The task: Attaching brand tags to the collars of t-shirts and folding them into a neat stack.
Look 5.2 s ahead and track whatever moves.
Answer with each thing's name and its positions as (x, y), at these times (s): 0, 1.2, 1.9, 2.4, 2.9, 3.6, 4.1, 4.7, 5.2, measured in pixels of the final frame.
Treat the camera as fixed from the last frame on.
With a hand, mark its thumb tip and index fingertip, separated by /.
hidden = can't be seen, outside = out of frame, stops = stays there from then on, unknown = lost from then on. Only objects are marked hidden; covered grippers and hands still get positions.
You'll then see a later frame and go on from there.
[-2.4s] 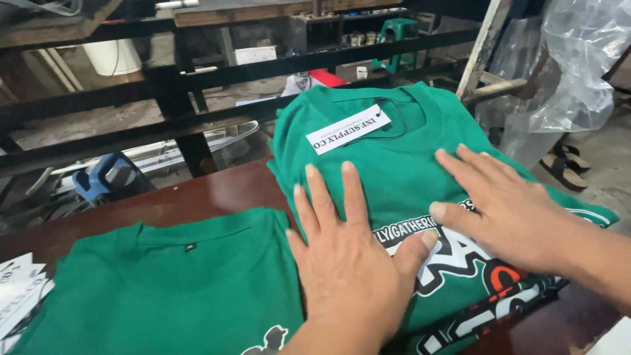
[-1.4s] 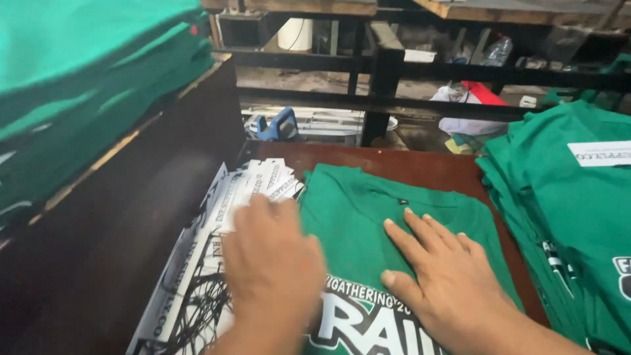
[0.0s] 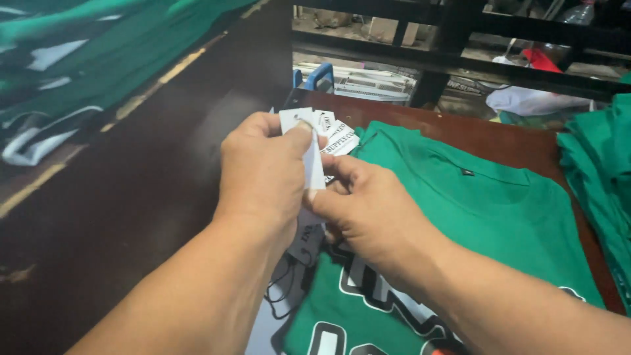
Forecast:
white brand tag with black string: (307, 150) (325, 127) (323, 211) (317, 213) (324, 217) (325, 214) (334, 198) (328, 227) (339, 201)
green printed t-shirt: (454, 251) (454, 251) (454, 251) (454, 251) (464, 263) (464, 260) (461, 253) (460, 261) (468, 247)
left hand: (304, 135)/(309, 130) (335, 138)/(339, 137) (462, 213)/(483, 184) (442, 183)/(442, 188) (448, 189)/(455, 198) (452, 186)/(454, 183) (449, 191)/(449, 190) (488, 210)/(458, 168) (461, 180)/(463, 182)
right hand: (311, 202)/(291, 166) (463, 197)/(452, 189) (461, 199)/(465, 190) (493, 193)/(496, 184) (470, 190)/(460, 189) (472, 193)/(470, 195) (476, 202)/(469, 205) (478, 171)/(469, 178) (479, 177)/(478, 169)

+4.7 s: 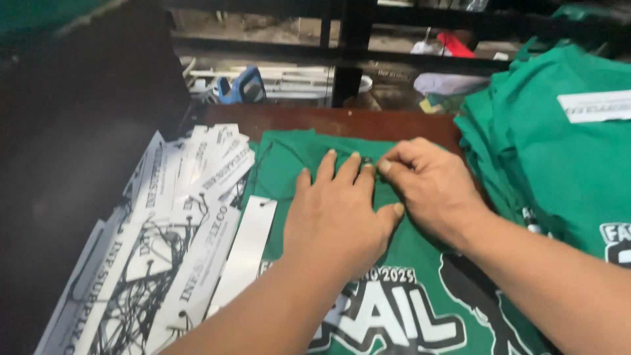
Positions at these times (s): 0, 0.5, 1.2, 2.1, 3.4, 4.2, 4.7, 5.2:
white brand tag with black string: (244, 252) (253, 221) (252, 223) (248, 232) (254, 208) (251, 208) (252, 223) (252, 215)
green printed t-shirt: (380, 261) (388, 242) (383, 241) (388, 245) (383, 236) (376, 237) (376, 234) (373, 232)
left hand: (398, 204)/(368, 164) (371, 177)/(373, 179) (367, 169)/(375, 172) (363, 166)/(359, 175) (390, 147)/(380, 149) (350, 149)/(353, 151) (346, 144)/(350, 152) (346, 143)/(351, 153)
right hand: (386, 165)/(381, 173) (387, 172)/(385, 163) (389, 174)/(387, 154) (381, 176)/(370, 165) (374, 154)/(379, 131) (375, 154)/(378, 159) stops

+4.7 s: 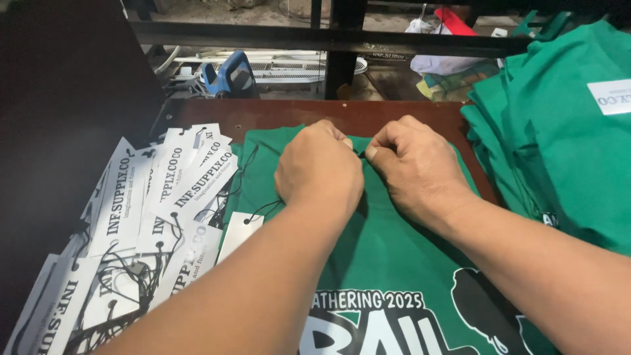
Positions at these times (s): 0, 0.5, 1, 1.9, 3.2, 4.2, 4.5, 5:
white brand tag with black string: (239, 236) (238, 226) (238, 225) (240, 233) (234, 301) (239, 226) (240, 216) (240, 226)
green printed t-shirt: (377, 256) (373, 256) (374, 256) (376, 256) (364, 253) stops
left hand: (340, 144)/(345, 153) (339, 143)/(346, 154) (335, 138)/(344, 149) (342, 138)/(337, 150) (348, 152)/(356, 148) (333, 159)/(332, 169) (330, 150)/(336, 162) (342, 151)/(340, 155)
right hand: (371, 151)/(376, 158) (371, 152)/(374, 155) (390, 167)/(376, 166) (373, 164)/(374, 165) (354, 145)/(362, 130) (381, 172)/(377, 166) (377, 167)/(375, 169) (379, 157)/(379, 168)

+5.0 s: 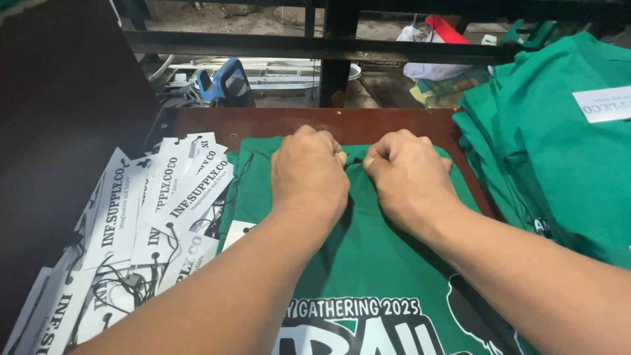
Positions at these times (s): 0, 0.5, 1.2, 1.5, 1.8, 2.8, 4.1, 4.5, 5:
left hand: (338, 158)/(336, 162) (335, 157)/(342, 161) (337, 158)/(345, 162) (335, 156)/(346, 167) (336, 156)/(346, 163) stops

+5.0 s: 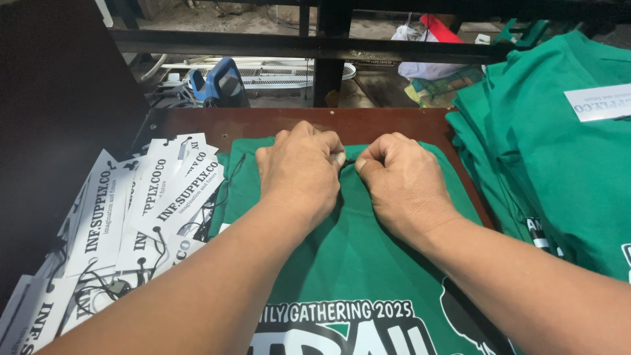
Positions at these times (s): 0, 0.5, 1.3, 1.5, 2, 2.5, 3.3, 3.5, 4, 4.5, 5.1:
left hand: (332, 159)/(342, 163) (340, 162)/(339, 171) (327, 152)/(336, 150) (333, 163)/(335, 166) (338, 161)/(348, 158) (340, 147)/(349, 157) (335, 155)/(341, 159) (337, 152)/(347, 158) (333, 154)/(336, 160) (342, 154)/(348, 162) (340, 157)/(346, 168)

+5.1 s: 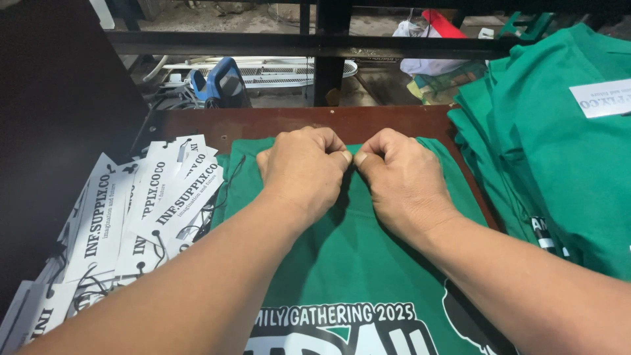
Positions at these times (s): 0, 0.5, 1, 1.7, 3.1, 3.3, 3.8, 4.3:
left hand: (340, 157)/(346, 168) (342, 147)/(346, 160) (340, 151)/(350, 160) (342, 152)/(350, 161) (336, 147)/(346, 163) (339, 148)/(349, 163) (335, 147)/(349, 144) (307, 132)/(325, 123)
right hand: (362, 160)/(359, 165) (358, 161)/(358, 163) (360, 161)/(355, 160) (366, 157)/(358, 159) (359, 155)/(365, 160) (364, 151)/(368, 160) (377, 145)/(381, 156) (415, 122)/(405, 116)

